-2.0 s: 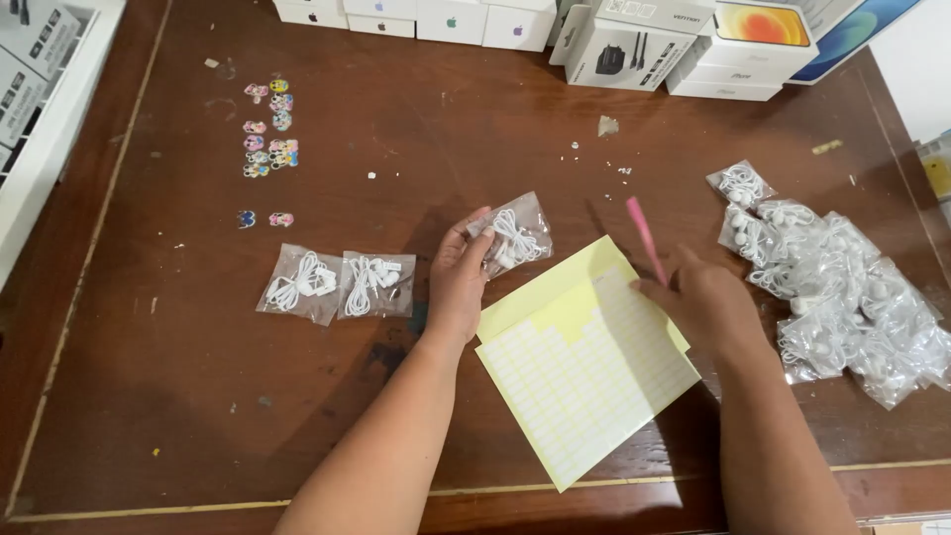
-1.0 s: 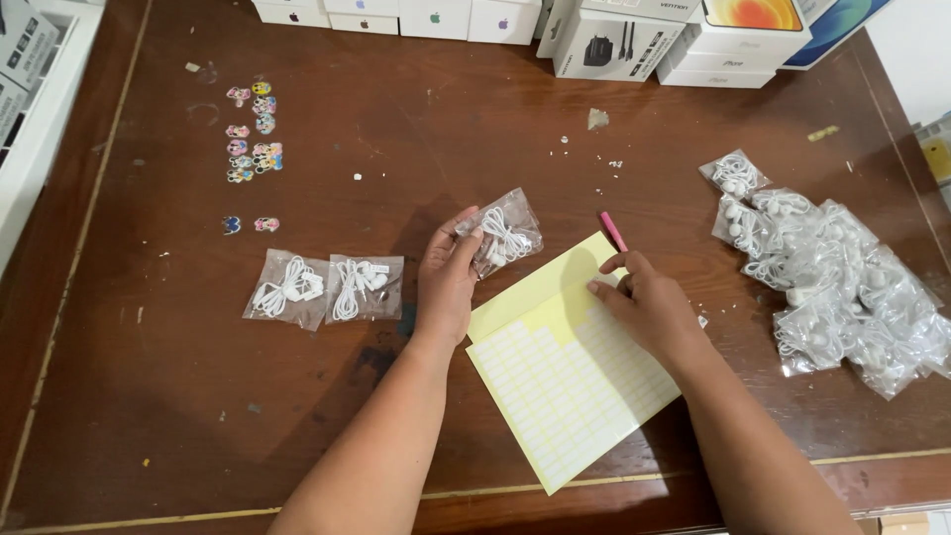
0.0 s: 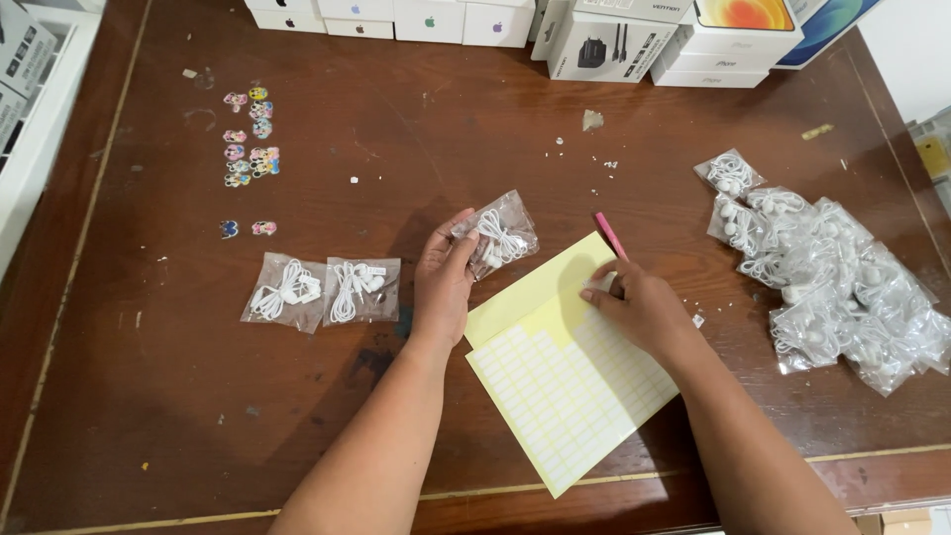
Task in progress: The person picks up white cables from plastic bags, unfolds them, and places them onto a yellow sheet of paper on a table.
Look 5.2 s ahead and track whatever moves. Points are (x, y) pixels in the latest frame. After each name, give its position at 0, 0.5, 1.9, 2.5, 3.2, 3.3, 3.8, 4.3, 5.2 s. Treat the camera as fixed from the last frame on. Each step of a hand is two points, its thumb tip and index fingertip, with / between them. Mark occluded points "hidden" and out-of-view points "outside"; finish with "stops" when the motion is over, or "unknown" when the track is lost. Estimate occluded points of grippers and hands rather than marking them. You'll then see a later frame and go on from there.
clear bag of white earphones: (496, 235) (497, 234) (519, 250) (530, 260) (529, 265) stops
left hand: (475, 236)/(469, 213) (475, 236)/(469, 213) (503, 242)/(510, 230) (540, 278)/(526, 238) (543, 277)/(538, 244) (542, 276)/(538, 242) (544, 280)/(538, 245) (544, 280)/(540, 249) (543, 283)/(540, 258)
right hand: (591, 301)/(599, 285) (589, 301)/(599, 288) (583, 261)/(591, 231) (560, 271)/(571, 263) (557, 269)/(568, 264) stops

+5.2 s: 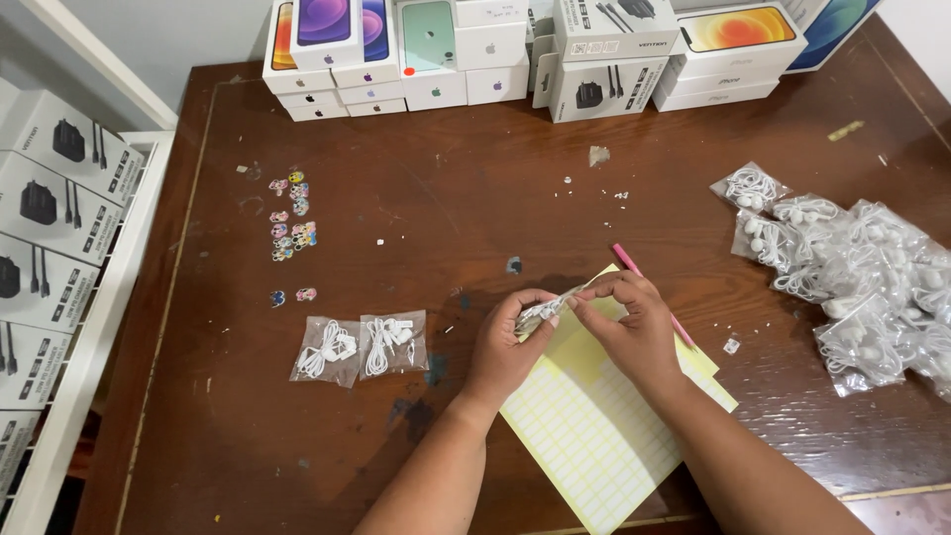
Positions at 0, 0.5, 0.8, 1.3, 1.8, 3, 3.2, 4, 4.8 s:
clear bag of white earphones: (544, 311) (537, 300) (543, 311) (543, 305) (550, 306) (576, 312) (571, 315) (570, 305) (554, 292)
left hand: (557, 321)/(551, 298) (549, 312)/(540, 287) (555, 319)/(550, 294) (554, 321)/(547, 294) (560, 319)/(550, 281) (552, 313)/(550, 303) (547, 305)/(548, 293) (556, 323)/(543, 277) (539, 303)/(526, 276)
right hand: (572, 301)/(580, 299) (580, 294)/(588, 292) (566, 302)/(575, 300) (577, 298)/(601, 286) (589, 289)/(603, 255) (604, 277)/(590, 287) (600, 287)/(589, 288) (606, 275)/(595, 266) (569, 305)/(584, 257)

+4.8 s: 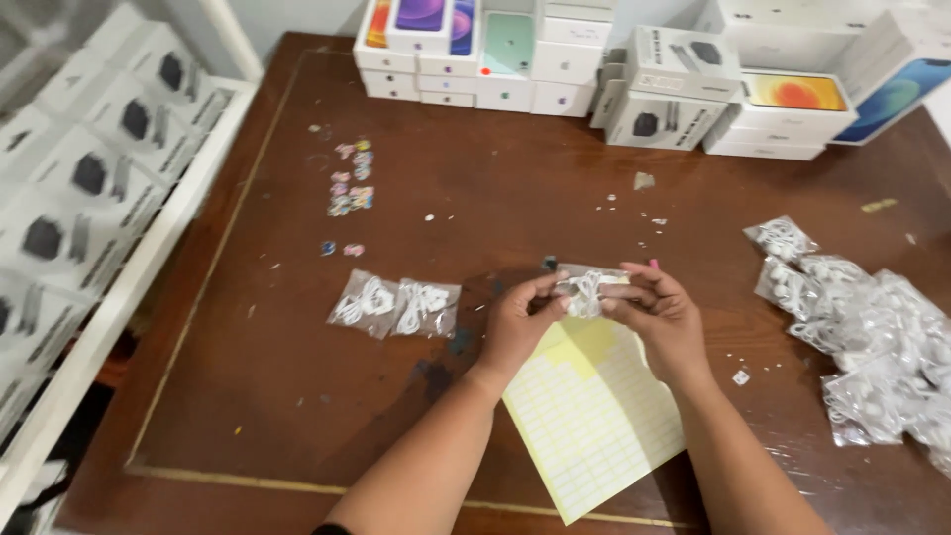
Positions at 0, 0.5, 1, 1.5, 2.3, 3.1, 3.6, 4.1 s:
clear bag of white earphones: (588, 291) (514, 304) (442, 311) stops
yellow label sheets: (599, 401) (599, 401) (599, 401) (586, 406) (611, 367) (584, 296) (604, 341) (593, 344)
left hand: (571, 300)/(563, 274) (477, 309)/(475, 266) (420, 319)/(425, 302) (565, 430)/(551, 365) (581, 335)/(580, 310) (515, 320)/(500, 284) (508, 321)/(496, 275) (507, 331)/(501, 288)
right hand: (600, 307)/(622, 266) (533, 321)/(543, 275) (468, 315)/(454, 295) (596, 318)/(603, 299) (654, 337)/(685, 267) (637, 321)/(659, 278) (660, 337)/(667, 318) (671, 345)/(670, 312)

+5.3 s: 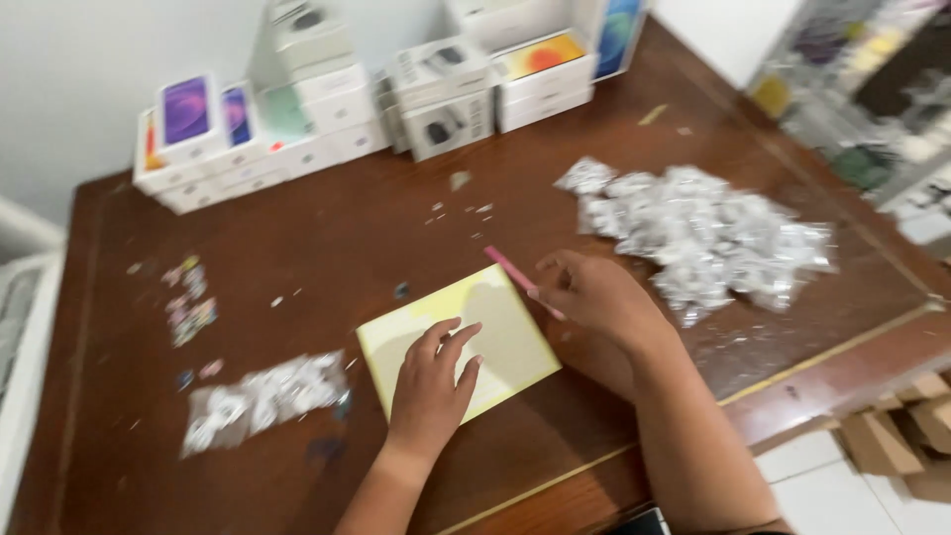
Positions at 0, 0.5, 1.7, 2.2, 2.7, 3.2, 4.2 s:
small clear plastic bag: hidden (667, 257) (464, 288) (391, 302) (416, 307) (433, 309) (422, 336)
coiled white earphones: hidden (668, 257) (463, 290) (392, 304) (413, 313) (428, 301) (414, 331)
left hand: (475, 360)/(476, 329) (650, 251)/(649, 221) (458, 308)/(446, 287) (400, 328)/(397, 298) (395, 319)/(396, 296) (370, 313)/(397, 298) (406, 326)/(404, 318)
right hand: (536, 292)/(540, 275) (693, 268)/(694, 240) (478, 304)/(486, 237) (411, 358)/(388, 327) (433, 323)/(437, 269) (445, 308)/(441, 309) (422, 321)/(414, 304)

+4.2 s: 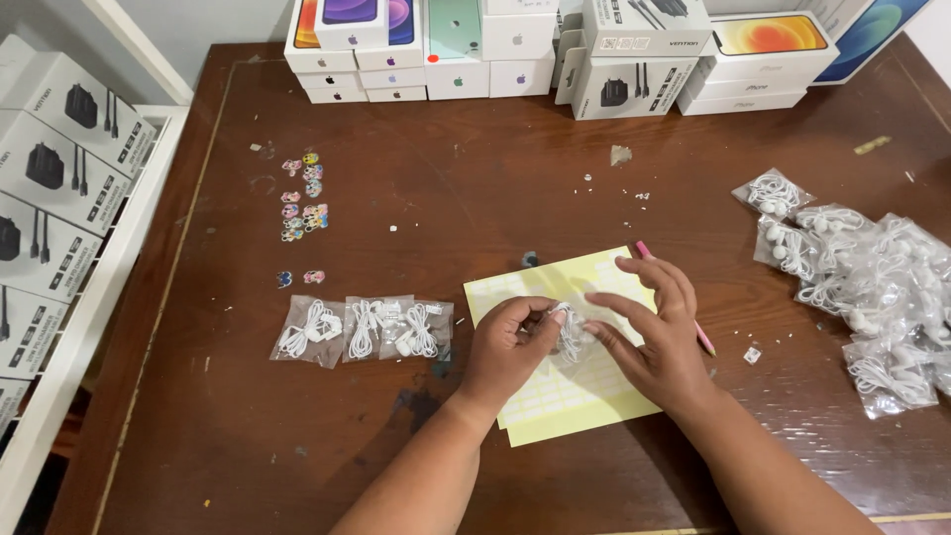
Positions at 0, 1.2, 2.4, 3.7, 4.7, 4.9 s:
small clear plastic bag: (571, 334) (569, 311) (579, 303) (635, 437) stops
coiled white earphones: (568, 327) (561, 307) (567, 304) (654, 305) (592, 347) (596, 340)
left hand: (562, 318)/(558, 308) (544, 300)/(549, 294) (535, 298)/(536, 285) (581, 343)/(568, 299) (601, 368)/(576, 305) (596, 357)/(593, 354)
right hand: (586, 321)/(589, 300) (632, 327)/(633, 331) (612, 303)/(610, 284) (691, 291)/(688, 276) (599, 356)/(606, 349) (599, 351)/(606, 346)

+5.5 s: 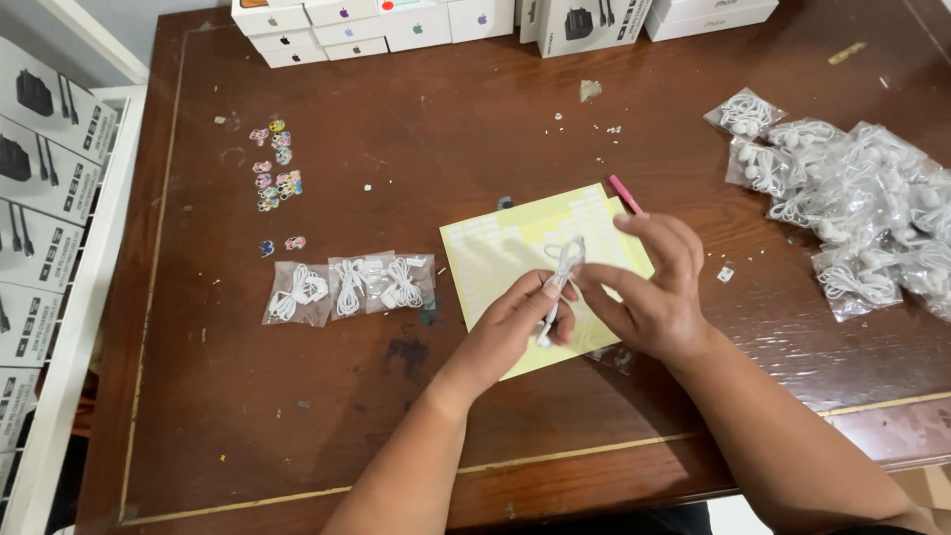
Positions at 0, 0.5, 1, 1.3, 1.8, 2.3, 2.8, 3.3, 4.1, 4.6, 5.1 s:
coiled white earphones: (560, 278) (559, 265) (562, 269) (561, 282) (590, 317) (574, 320) (574, 320) (574, 320) (574, 320) (576, 315) (565, 322)
thin white twist tie: hidden hidden hidden (575, 281) (569, 275) (563, 269) (551, 268) (568, 273) hidden hidden hidden
left hand: (555, 287)/(572, 299) (557, 287)/(559, 291) (556, 292)/(543, 301) (556, 304)/(542, 311) (573, 331)/(556, 332) (562, 287)/(538, 246) (529, 261)/(501, 228) (542, 276)/(517, 237) (544, 308)/(557, 294) (531, 329)/(542, 306) (539, 322)/(536, 311)
right hand: (578, 277)/(585, 273) (571, 271)/(576, 261) (568, 291)/(570, 283) (576, 281)/(580, 278) (607, 248)/(616, 251) (580, 272)/(588, 270) (571, 277)/(578, 278) (594, 263)/(602, 261) (638, 239)/(643, 241) (593, 273)/(595, 263) (559, 308)/(561, 295)

